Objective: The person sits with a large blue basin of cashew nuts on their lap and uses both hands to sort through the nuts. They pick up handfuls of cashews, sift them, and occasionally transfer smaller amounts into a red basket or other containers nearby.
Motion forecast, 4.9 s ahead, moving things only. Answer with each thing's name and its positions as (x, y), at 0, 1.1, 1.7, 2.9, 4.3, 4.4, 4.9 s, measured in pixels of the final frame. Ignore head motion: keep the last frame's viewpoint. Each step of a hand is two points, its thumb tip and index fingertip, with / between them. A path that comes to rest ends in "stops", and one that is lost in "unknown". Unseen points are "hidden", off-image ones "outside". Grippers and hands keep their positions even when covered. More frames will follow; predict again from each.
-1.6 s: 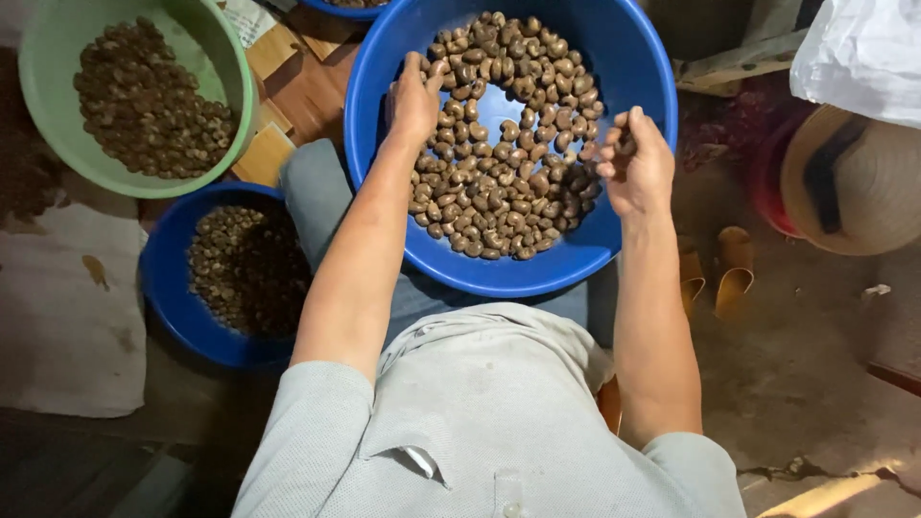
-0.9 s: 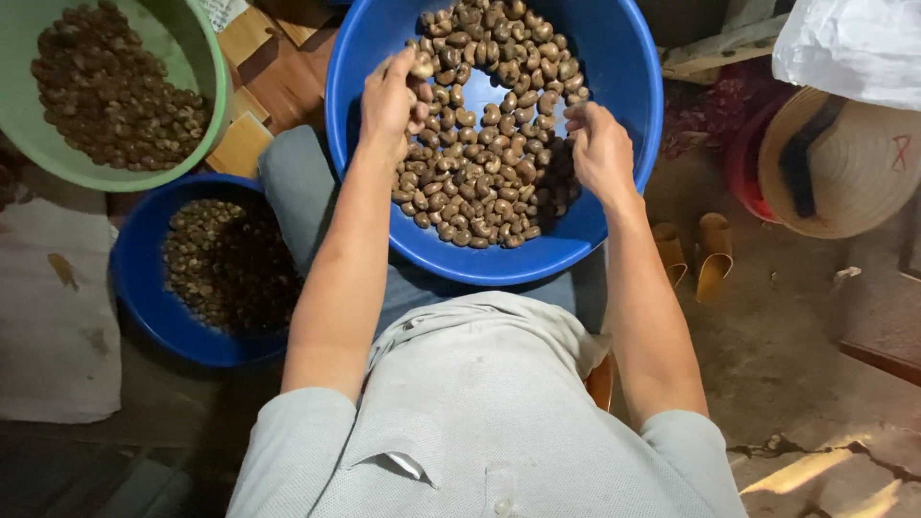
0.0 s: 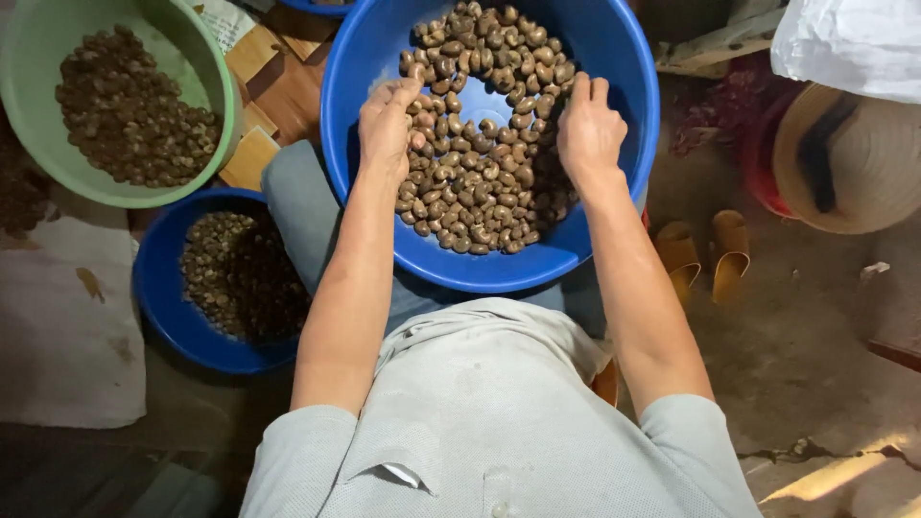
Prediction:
left hand: (414, 82)/(416, 84) (475, 130)/(472, 135) (524, 183)/(522, 167) (448, 119)/(454, 117) (448, 93)/(449, 80) (454, 93)/(450, 72) (465, 121)/(453, 116)
right hand: (574, 108)/(582, 79) (715, 100)/(686, 113) (701, 114)/(675, 131) (521, 154)/(523, 128) (518, 142)/(512, 111) (518, 145)/(513, 116) (488, 97)/(499, 66)

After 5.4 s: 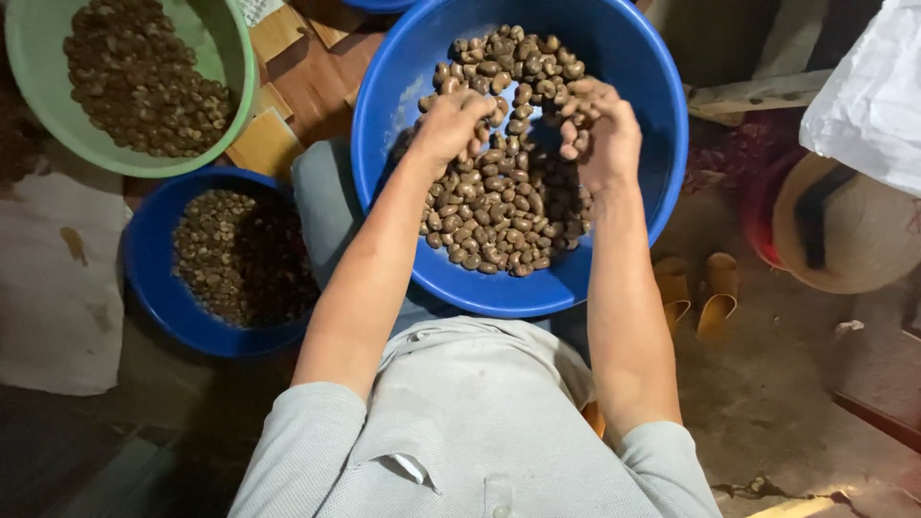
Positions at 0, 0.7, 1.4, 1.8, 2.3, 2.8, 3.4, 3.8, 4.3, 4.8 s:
pile of brown cashew nuts: (507, 155) (510, 154) (506, 155) (510, 153) (539, 147) (518, 170) stops
handful of brown cashew nuts: (581, 122) (553, 125) (532, 155) (518, 174) (536, 172) (733, 259) (637, 288) hidden hidden hidden
left hand: (491, 107)/(496, 119) (484, 84)/(491, 102) (485, 95)/(487, 123) (487, 97)/(493, 115) (527, 142)/(536, 121) (512, 173)/(527, 140) (517, 251)/(542, 205) (538, 235)/(586, 227) (451, 219)/(473, 192) (469, 218)/(484, 208)
right hand: (598, 99)/(579, 83) (541, 128)/(545, 115) (550, 101)/(560, 78) (527, 142)/(506, 150) (556, 138)/(533, 147) (771, 251)/(754, 236) (657, 282)/(649, 280) (654, 272)/(645, 265) (739, 232)/(757, 215) (578, 240)/(574, 217)

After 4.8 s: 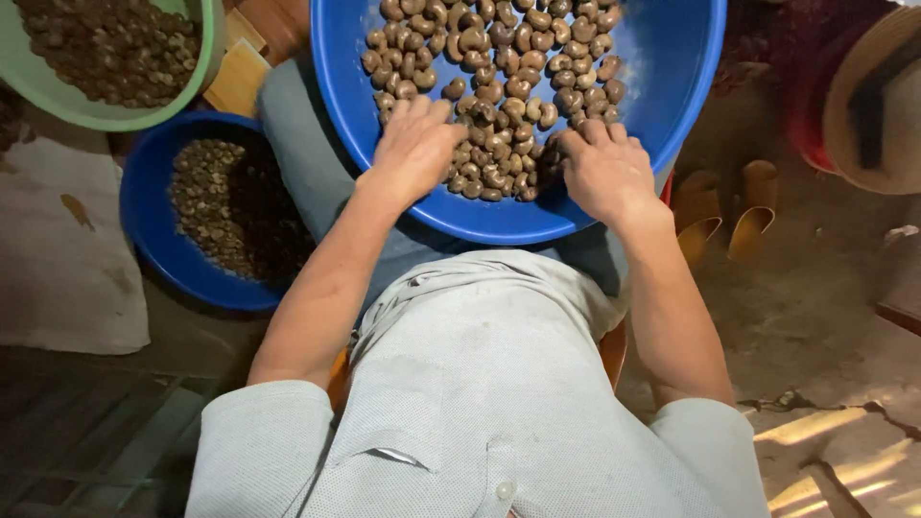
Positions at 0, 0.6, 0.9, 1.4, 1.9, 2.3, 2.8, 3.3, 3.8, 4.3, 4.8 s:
pile of brown cashew nuts: (497, 83) (492, 86) (490, 86) (487, 90) (488, 93) (486, 96) (487, 99) (482, 96) (487, 101) (483, 97) (491, 95)
handful of brown cashew nuts: hidden hidden hidden (586, 95) (597, 102) (644, 74) (665, 84) (685, 95) (705, 105) hidden hidden
left hand: (448, 149)/(465, 135) (454, 146)/(461, 132) (472, 170)/(477, 167) (483, 176)/(493, 171) (459, 156)/(464, 153) (454, 164)/(466, 161) (478, 182)/(464, 178) (498, 151)/(499, 153) (490, 177)/(488, 172) (531, 175)/(523, 165) (504, 102)/(503, 125)
right hand: (575, 162)/(569, 134) (568, 135)/(574, 125) (551, 141)/(558, 116) (578, 101)/(586, 78) (595, 107)/(596, 87) (663, 72)/(654, 53) (585, 100)/(582, 109) (575, 145)/(577, 135) (727, 70)/(717, 59) (664, 93)/(658, 81) (585, 146)/(593, 153)

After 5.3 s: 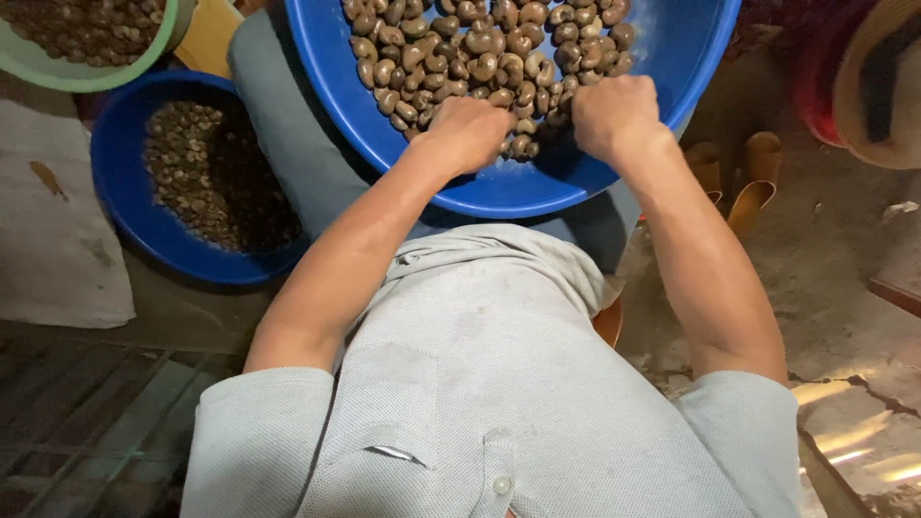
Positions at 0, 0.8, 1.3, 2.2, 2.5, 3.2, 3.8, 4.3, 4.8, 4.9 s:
handful of brown cashew nuts: hidden (760, 37) (748, 54) (727, 56) (702, 65) (652, 74) (611, 82) (632, 73) hidden hidden
left hand: (483, 143)/(488, 135) (518, 156)/(538, 139) (538, 107)/(557, 86) (534, 142)/(537, 126) (523, 145)/(534, 141) (356, 25)/(392, 12) (467, 75)/(473, 84) (482, 118)/(486, 104) (466, 96)/(464, 89) (472, 117)/(470, 109)
right hand: (600, 115)/(608, 123) (817, 22)/(772, 19) (794, 24)/(758, 19) (777, 19)/(748, 9) (721, 30)/(722, 20) (578, 102)/(599, 70) (607, 45)/(592, 34) (648, 7)/(634, 62) (568, 116)/(586, 98) (567, 115)/(584, 96)

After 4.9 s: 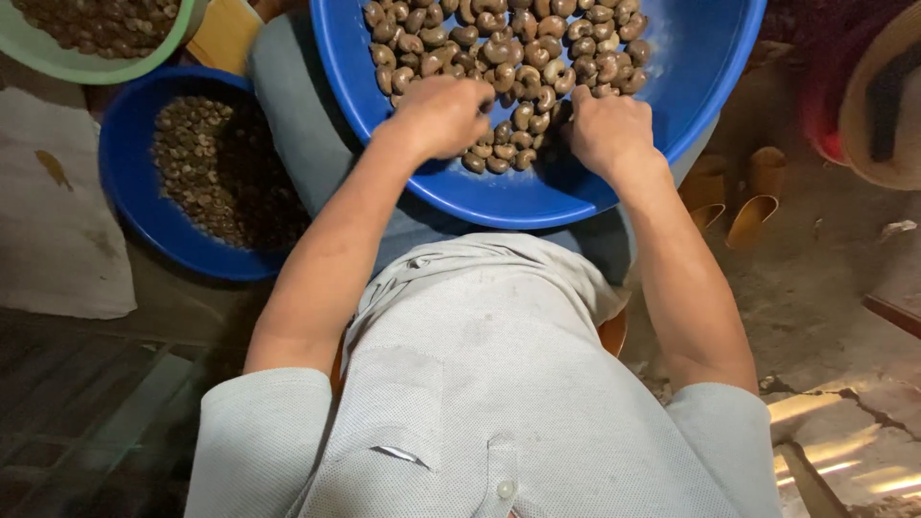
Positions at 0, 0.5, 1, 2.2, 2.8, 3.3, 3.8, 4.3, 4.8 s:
pile of brown cashew nuts: (504, 66) (509, 60) (509, 59) (507, 52) (515, 36) (509, 51) (506, 55) (507, 55) (500, 57)
handful of brown cashew nuts: hidden hidden hidden (485, 126) (526, 126) (720, 175) (664, 219) hidden hidden
left hand: (479, 124)/(476, 116) (471, 129)/(472, 108) (428, 55)/(443, 53) (433, 24)/(442, 17) (545, 120)/(553, 92) (536, 97)/(547, 63) (570, 82)/(576, 71) (562, 70)/(584, 45) (451, 51)/(461, 24)
right hand: (572, 125)/(591, 107) (517, 132)/(514, 106) (502, 140)/(513, 116) (475, 92)/(468, 86) (548, 65)/(509, 76) (771, 148)/(735, 136) (695, 207)/(680, 199) (687, 198)/(686, 187) (596, 110)/(621, 55)

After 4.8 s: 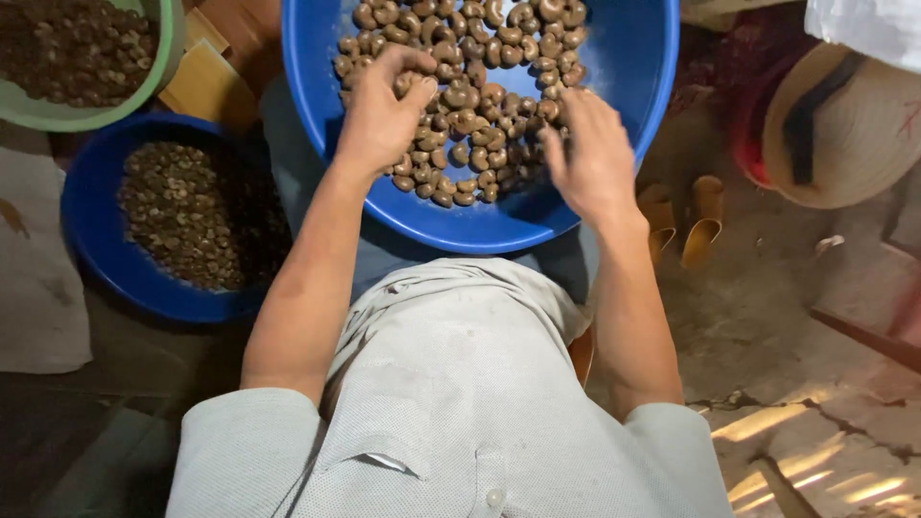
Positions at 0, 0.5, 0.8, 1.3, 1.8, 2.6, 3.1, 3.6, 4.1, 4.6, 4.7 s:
pile of brown cashew nuts: (468, 94) (463, 70) (461, 63) (463, 65) (456, 71) (466, 73) (462, 63) (467, 62) (469, 58) (470, 53) (471, 48)
left hand: (424, 89)/(432, 66) (468, 160)/(467, 140) (452, 184)/(459, 156) (355, 103)/(376, 48) (422, 173)/(428, 145) (388, 109)/(396, 87) (444, 133)/(455, 101) (385, 98)/(401, 81) (377, 60)/(377, 43) (414, 39)/(408, 36) (415, 25)/(417, 21)
right hand: (554, 137)/(572, 90) (508, 152)/(502, 115) (498, 173)/(469, 135) (446, 159)/(436, 97) (472, 159)/(461, 110) (477, 163)/(473, 131) (495, 143)/(484, 107) (463, 114)/(459, 73) (464, 129)/(458, 96) stops

